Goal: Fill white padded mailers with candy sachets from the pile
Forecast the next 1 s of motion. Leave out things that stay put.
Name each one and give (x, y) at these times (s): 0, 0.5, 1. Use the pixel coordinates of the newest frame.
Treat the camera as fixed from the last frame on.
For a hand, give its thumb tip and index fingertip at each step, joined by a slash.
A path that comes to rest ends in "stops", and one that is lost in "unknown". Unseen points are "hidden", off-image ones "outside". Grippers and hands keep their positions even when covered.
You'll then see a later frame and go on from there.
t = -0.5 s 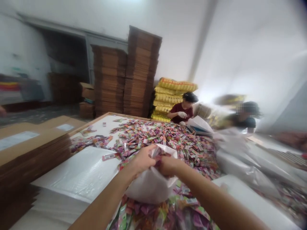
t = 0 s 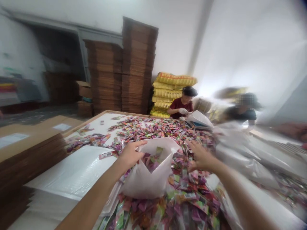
white padded mailer: (150, 171) (190, 126) (194, 145)
left hand: (143, 154)/(146, 143) (130, 147)/(128, 145) (134, 176)/(134, 172)
right hand: (186, 169)/(182, 143) (195, 125)/(197, 128) (198, 163)/(196, 153)

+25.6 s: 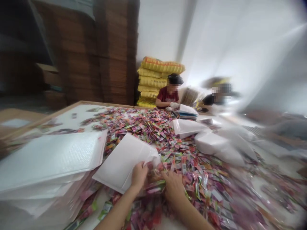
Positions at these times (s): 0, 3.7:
white padded mailer: (125, 163) (157, 163)
left hand: (148, 164)/(149, 167) (151, 140)/(149, 145)
right hand: (167, 187)/(162, 173) (167, 154)/(161, 155)

